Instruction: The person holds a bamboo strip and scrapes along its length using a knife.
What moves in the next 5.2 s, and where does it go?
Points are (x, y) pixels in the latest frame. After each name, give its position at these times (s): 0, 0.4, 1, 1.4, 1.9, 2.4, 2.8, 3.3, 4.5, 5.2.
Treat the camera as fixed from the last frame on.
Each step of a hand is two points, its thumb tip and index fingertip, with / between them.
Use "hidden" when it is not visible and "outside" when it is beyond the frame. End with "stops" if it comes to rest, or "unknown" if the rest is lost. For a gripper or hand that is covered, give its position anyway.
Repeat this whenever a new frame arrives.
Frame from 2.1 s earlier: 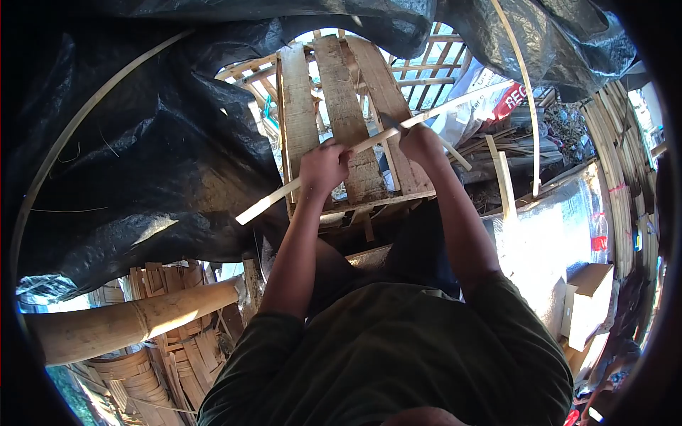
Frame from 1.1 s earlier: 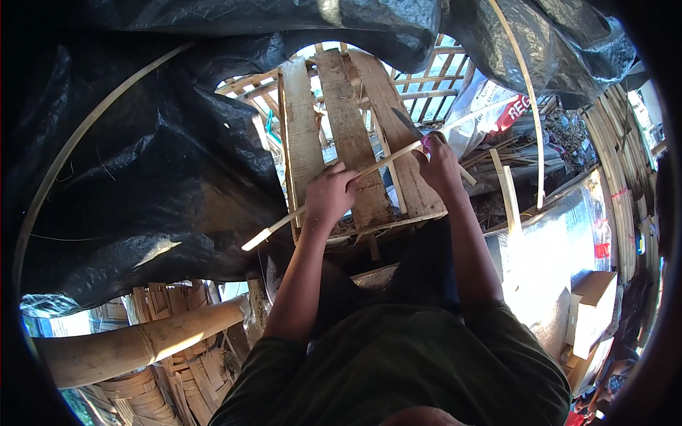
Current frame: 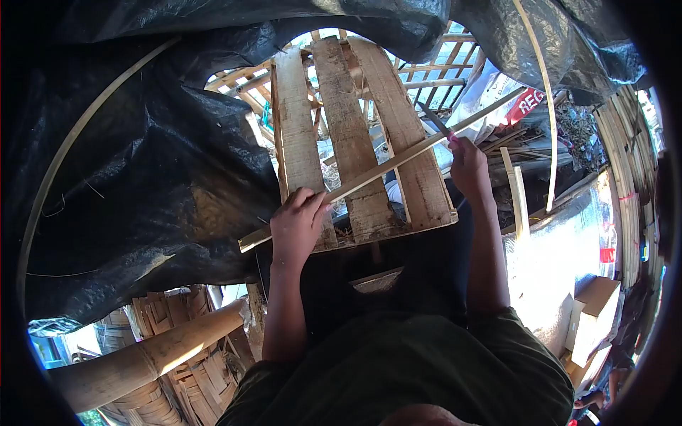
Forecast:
knife with pink handle: (444, 130) (448, 137) (448, 126) (425, 138) (421, 145) (428, 144) (441, 141) (415, 157) (408, 149) (428, 141)
left hand: (328, 206)/(325, 194) (341, 198)/(333, 196) (347, 201)/(329, 202) (343, 198)/(331, 200) stops
right hand: (455, 142)/(454, 145) (454, 141)/(457, 153) (452, 126)/(457, 143) (433, 139)/(440, 156) (426, 147)/(429, 157) (429, 147)/(440, 159) (440, 143)/(447, 160) (413, 160)/(424, 173) (406, 154)/(415, 168) (421, 149)/(429, 160)

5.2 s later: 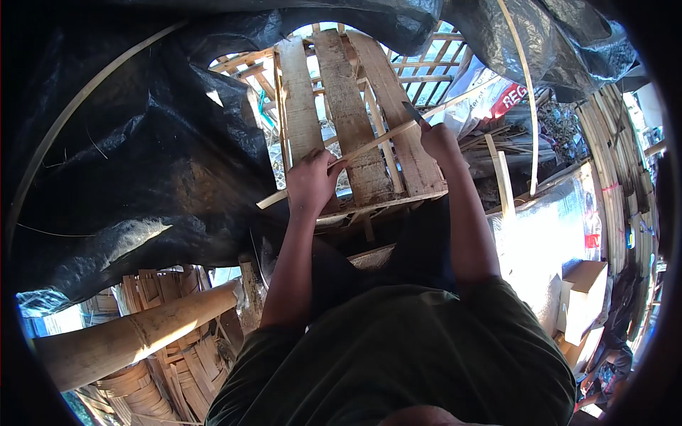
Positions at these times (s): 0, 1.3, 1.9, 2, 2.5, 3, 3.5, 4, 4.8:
long flat bamboo strip: (384, 137) (382, 140) (400, 132) (402, 131) (396, 136) stops
knife with pink handle: (420, 120) (411, 120) (438, 105) (436, 109) (426, 112) (417, 116) (424, 113) (409, 119) (396, 127)
left hand: (344, 163)/(331, 164) (337, 169)/(326, 168) (345, 169)/(340, 169) stops
right hand: (414, 126)/(420, 138) (414, 122)/(422, 138) (442, 109)/(442, 116) (442, 108)/(445, 120) (429, 108)/(440, 121) (420, 111)/(428, 124) (418, 111)/(427, 124) (409, 116)/(417, 124) (389, 129)/(399, 138)

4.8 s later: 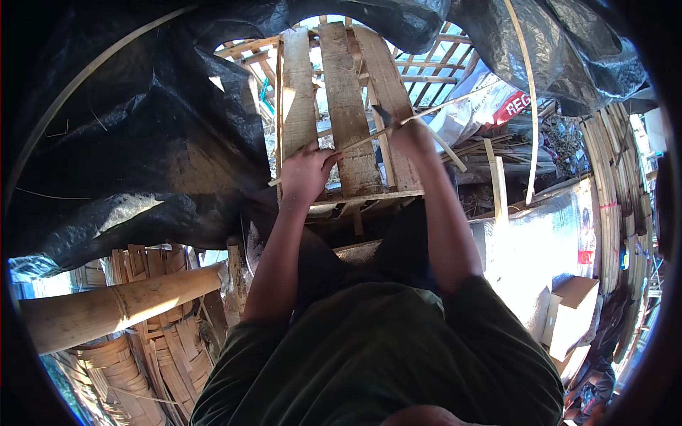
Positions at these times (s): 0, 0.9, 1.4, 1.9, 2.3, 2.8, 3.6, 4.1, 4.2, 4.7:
long flat bamboo strip: (386, 130) (388, 133) (408, 124) (400, 129) (396, 131) (390, 132) (330, 109) (335, 96) (347, 94) (368, 98)
knife with pink handle: (391, 121) (409, 111) (393, 123) (383, 128) (384, 128) (385, 129) (370, 96) (362, 86) stops
left hand: (340, 156)/(333, 155) (341, 157)/(332, 155) (344, 156)/(334, 155) (342, 156)/(332, 155) (340, 159)/(330, 156) (327, 163)/(326, 160) (211, 160)/(213, 155) (254, 156)/(253, 151) (272, 155)/(271, 151) (313, 141)/(306, 142)
right hand: (384, 123)/(394, 132) (420, 118)/(420, 130) (403, 124)/(407, 133) (387, 127)/(393, 140) (387, 129)/(393, 138) (399, 144)/(401, 143) (385, 101)/(390, 106) (372, 90)/(380, 95) stops

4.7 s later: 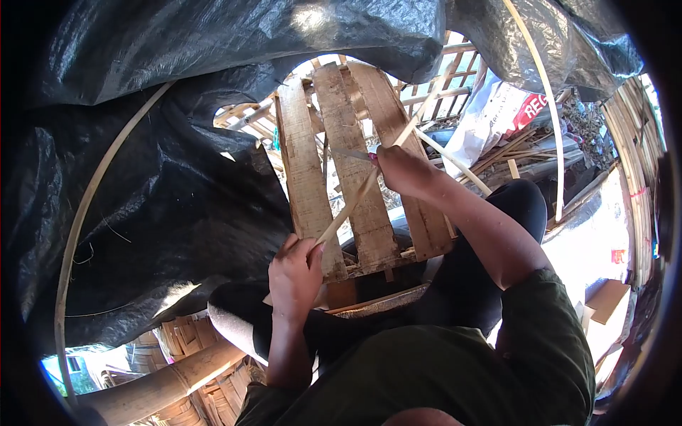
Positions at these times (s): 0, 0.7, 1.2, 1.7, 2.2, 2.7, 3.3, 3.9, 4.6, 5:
long flat bamboo strip: (372, 178) (376, 157) (373, 158) (364, 162) (368, 153) (368, 154) (351, 146) (355, 149) (353, 150) (349, 159)
knife with pink handle: (365, 157) (375, 147) (368, 147) (368, 139) (399, 121) (399, 130) (399, 121) (394, 120) (377, 122) (369, 134)
left hand: (322, 245)/(315, 247) (334, 210)/(328, 211) (342, 200)/(340, 196) (330, 209)/(327, 207) (330, 209)/(327, 204) (330, 210)/(328, 205) (305, 206)/(304, 203) (312, 209)/(307, 210) stops
right hand: (377, 162)/(386, 165) (384, 156)/(390, 155) (384, 164)/(380, 149) (374, 147)/(376, 138) (401, 120)/(415, 131) (403, 133)/(414, 144) (402, 124)/(416, 137) (395, 121)/(412, 133) (374, 126)/(392, 145) (371, 139)/(389, 151)

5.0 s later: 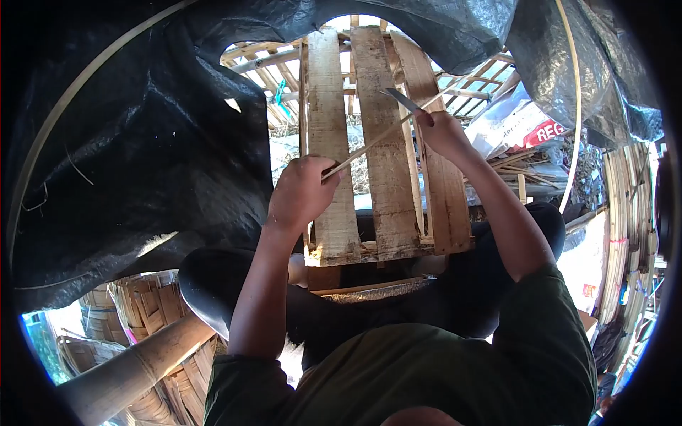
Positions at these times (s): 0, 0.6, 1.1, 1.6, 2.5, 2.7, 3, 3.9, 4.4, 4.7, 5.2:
long flat bamboo strip: (392, 128) (373, 145) (372, 143) (378, 148) (378, 139) (377, 136) (380, 115) (365, 163) (390, 159) (404, 163) (423, 136)
knife with pink handle: (412, 108) (380, 128) (375, 125) (378, 131) (380, 120) (384, 111) (394, 90) (353, 143) (334, 174) (341, 180) (364, 145)
left hand: (342, 173)/(331, 173) (308, 178)/(309, 183) (298, 168)/(309, 172) (310, 192)/(319, 186) (318, 177)/(322, 172) (321, 174)/(325, 174) (318, 166)/(319, 160) (314, 209)/(307, 204) (289, 252)/(285, 255) (292, 262)/(288, 266) (324, 219)/(317, 224)
right hand: (416, 114)/(427, 133) (387, 138)/(389, 134) (386, 136)/(389, 132) (393, 140)/(394, 137) (385, 130)/(389, 128) (381, 125)/(391, 124) (385, 106)/(394, 111) (358, 157)/(369, 155) (347, 184)/(365, 180) (354, 192)/(370, 184) (371, 156)/(385, 150)

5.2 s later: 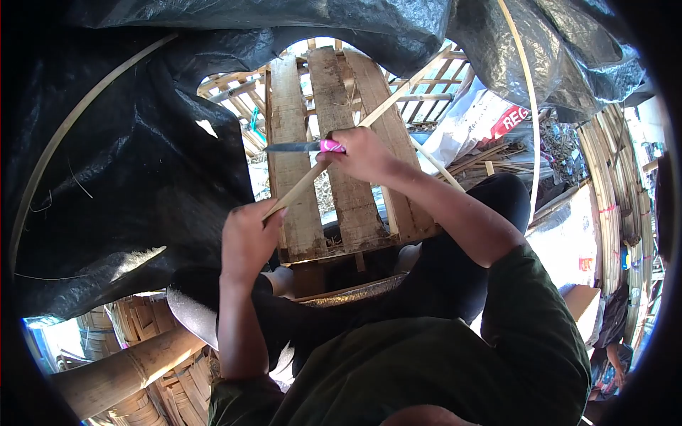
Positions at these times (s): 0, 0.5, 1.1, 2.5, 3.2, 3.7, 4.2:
long flat bamboo strip: (360, 129) (363, 133) (363, 131) (365, 130) (365, 132) (368, 128) (376, 124)
knife with pink handle: (313, 146) (383, 104) (387, 107) stops
left hand: (282, 210)/(277, 215) (311, 193)/(314, 181) (323, 184)/(318, 183) (321, 183)/(313, 187) (319, 181)/(314, 183) (324, 184)/(321, 178) (332, 174)/(325, 177)
right hand: (320, 154)/(333, 148) (386, 106)/(393, 108) (389, 106)/(400, 121) (395, 115)/(400, 123) (393, 107)/(401, 118) stops

